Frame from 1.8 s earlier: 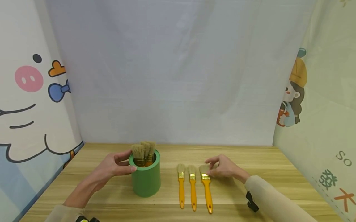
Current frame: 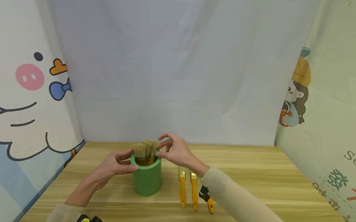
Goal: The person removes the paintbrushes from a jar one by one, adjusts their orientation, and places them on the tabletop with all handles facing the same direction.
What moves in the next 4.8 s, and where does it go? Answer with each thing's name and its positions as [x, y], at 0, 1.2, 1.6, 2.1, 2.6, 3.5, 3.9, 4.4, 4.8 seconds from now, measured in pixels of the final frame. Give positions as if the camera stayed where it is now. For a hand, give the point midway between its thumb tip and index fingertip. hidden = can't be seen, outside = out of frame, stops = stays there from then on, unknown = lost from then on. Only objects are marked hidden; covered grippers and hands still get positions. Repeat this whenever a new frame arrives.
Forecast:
wide paintbrush with orange handle: [151, 157] [151, 158] [151, 158] [152, 155] [154, 148] [163, 129] [174, 134] [186, 147] [194, 156]
right hand: [155, 145] [149, 145] [151, 143] [151, 138] [154, 129] [167, 112] [176, 115] [187, 129] [194, 137]

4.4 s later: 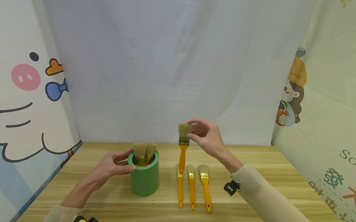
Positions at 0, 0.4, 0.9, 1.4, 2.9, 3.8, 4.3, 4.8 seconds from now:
wide paintbrush with orange handle: [184, 147] [191, 156] [204, 160] [216, 171] [219, 187] [220, 187] [219, 183] [219, 183]
right hand: [184, 129] [191, 137] [203, 142] [213, 148] [215, 164] stops

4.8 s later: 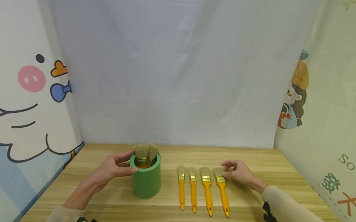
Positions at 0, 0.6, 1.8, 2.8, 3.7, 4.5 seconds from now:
right hand: [217, 167] [204, 163] [162, 153] [150, 147] [148, 148] [151, 142]

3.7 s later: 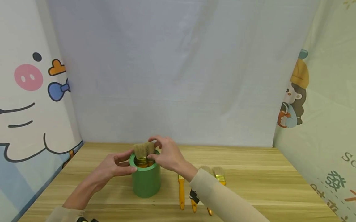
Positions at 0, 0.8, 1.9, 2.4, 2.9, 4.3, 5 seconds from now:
wide paintbrush with orange handle: [150, 160] [152, 159] [156, 137] [167, 137] [174, 150] [207, 167] [222, 172]
right hand: [147, 147] [150, 141] [158, 120] [167, 118] [173, 131] [204, 146] [217, 151]

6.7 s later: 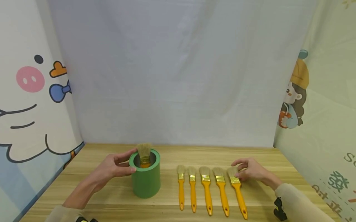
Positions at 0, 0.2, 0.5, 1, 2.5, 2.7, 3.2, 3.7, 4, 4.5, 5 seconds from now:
right hand: [227, 167] [227, 168] [227, 168] [228, 168] [207, 161] [197, 161] [176, 157] [159, 150] [154, 147] [146, 146] [143, 148]

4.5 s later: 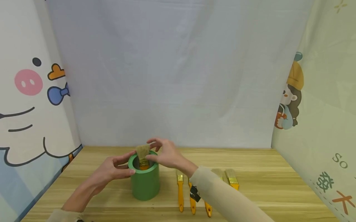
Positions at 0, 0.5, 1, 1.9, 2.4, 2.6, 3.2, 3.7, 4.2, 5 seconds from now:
wide paintbrush with orange handle: [144, 166] [143, 166] [143, 166] [143, 167] [144, 166] [144, 164] [147, 160] [148, 152] [151, 143] [164, 137]
right hand: [146, 148] [142, 150] [142, 151] [143, 151] [143, 148] [144, 146] [146, 141] [149, 133] [152, 124] [165, 118]

